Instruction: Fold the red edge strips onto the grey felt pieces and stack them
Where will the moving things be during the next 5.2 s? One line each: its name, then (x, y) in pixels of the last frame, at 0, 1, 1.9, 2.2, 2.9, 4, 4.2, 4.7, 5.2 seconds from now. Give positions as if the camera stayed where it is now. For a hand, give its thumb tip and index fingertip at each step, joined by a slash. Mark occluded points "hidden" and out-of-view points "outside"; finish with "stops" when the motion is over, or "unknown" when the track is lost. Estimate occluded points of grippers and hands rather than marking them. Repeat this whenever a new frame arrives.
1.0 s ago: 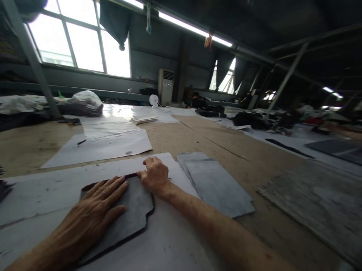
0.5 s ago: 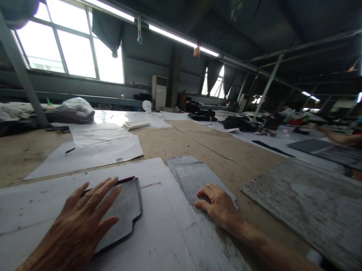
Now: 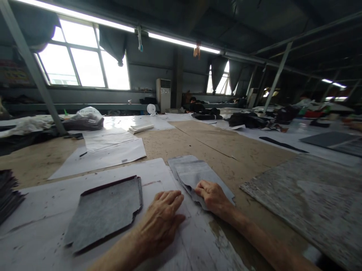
grey felt piece with red edge: (201, 179) hidden outside outside outside outside outside outside outside
left hand: (182, 214)/(186, 200) (190, 196)/(189, 192) outside/(136, 262) (118, 266)/(137, 262) outside/(137, 261) outside outside outside outside

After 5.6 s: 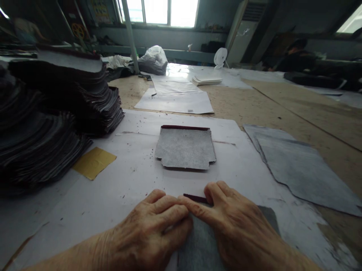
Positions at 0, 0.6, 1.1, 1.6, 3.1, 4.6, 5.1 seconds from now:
grey felt piece with red edge: (221, 245) (242, 260) (259, 266) (252, 255) (251, 262) outside (248, 233)
left hand: (181, 235)/(198, 228) (217, 222)/(235, 213) (264, 215)/(277, 218) (265, 220)/(287, 227) (241, 226)/(258, 217) (233, 221)/(227, 226) (213, 205)/(205, 218)
right hand: (217, 214)/(186, 198) outside/(269, 245) (321, 270)/(286, 229) (314, 262)/(280, 226) (312, 258)/(265, 222) (278, 203)/(268, 222) (280, 213)/(292, 231)

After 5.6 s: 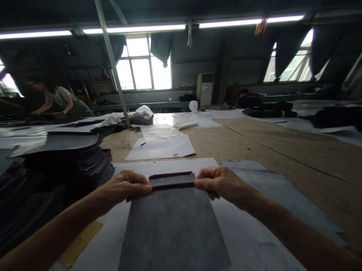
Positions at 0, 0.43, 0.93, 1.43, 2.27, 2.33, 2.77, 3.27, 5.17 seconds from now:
grey felt piece with red edge: (173, 230) (175, 202) (173, 206) (169, 194) stops
stack of unfolded grey felt pieces: (277, 197) (277, 197) (277, 197) (272, 200) (279, 201) (283, 200) (307, 182) (277, 234) (264, 222)
left hand: (152, 189)/(148, 197) (154, 177)/(158, 178) (176, 190)/(177, 173) (177, 194)/(179, 174) (176, 192)/(177, 173) (176, 192)/(177, 173) (177, 191)/(177, 174) (176, 191)/(176, 171) unknown
right hand: (195, 185)/(200, 190) (187, 171)/(191, 173) (186, 171)/(189, 170) (270, 181)/(275, 178) (280, 163)/(281, 163) (280, 162)/(281, 163) (289, 139)/(283, 135) (276, 187)/(280, 184) (283, 256)/(292, 265)

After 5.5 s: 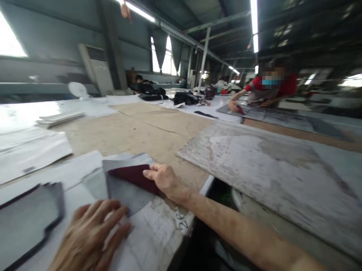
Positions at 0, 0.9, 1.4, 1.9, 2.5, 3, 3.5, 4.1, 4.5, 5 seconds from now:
grey felt piece with red edge: (133, 175) (113, 221) (91, 270) outside outside outside outside outside outside outside
left hand: (121, 226)/(128, 212) (118, 196)/(119, 183) (45, 231)/(59, 250) outside outside outside outside outside outside unknown

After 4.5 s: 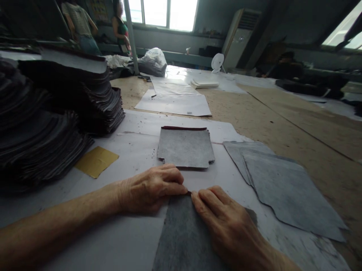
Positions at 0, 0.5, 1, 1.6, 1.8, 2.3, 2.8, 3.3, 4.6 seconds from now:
grey felt piece with red edge: (198, 237) (197, 232) (196, 232) (212, 247) (214, 252) (218, 252) (219, 252) (222, 252) (224, 220)
left hand: (171, 189)/(188, 194) (158, 207)/(175, 208) (154, 210)/(172, 210) (173, 196)/(185, 191) (226, 209)/(237, 205) (243, 220)/(259, 219) (250, 232)/(260, 223) (221, 215)/(254, 212) (227, 214)/(215, 218)
right hand: (206, 208)/(189, 201) (207, 208)/(183, 189) (206, 206)/(176, 188) (286, 248)/(263, 235) (286, 261)/(257, 238) (282, 257)/(254, 237) (284, 258)/(258, 237) (280, 252)/(253, 221) (254, 214)/(258, 227)

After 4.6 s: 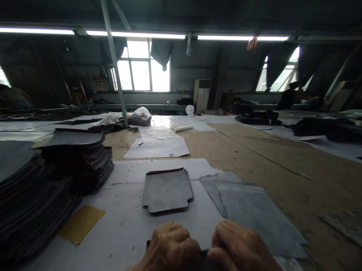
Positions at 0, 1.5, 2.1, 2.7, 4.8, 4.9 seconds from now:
grey felt piece with red edge: (201, 260) (167, 190) stops
grey felt piece with red edge: (257, 215) (257, 215) (251, 205) (251, 204) outside outside
left hand: (194, 247)/(190, 258) (145, 180)/(146, 167) (221, 246)/(234, 234) (253, 250)/(267, 241) (180, 241)/(187, 232) (179, 240)/(189, 234)
right hand: (218, 243)/(221, 255) (220, 191)/(218, 191) (258, 224)/(256, 235) (256, 222)/(256, 233) unknown

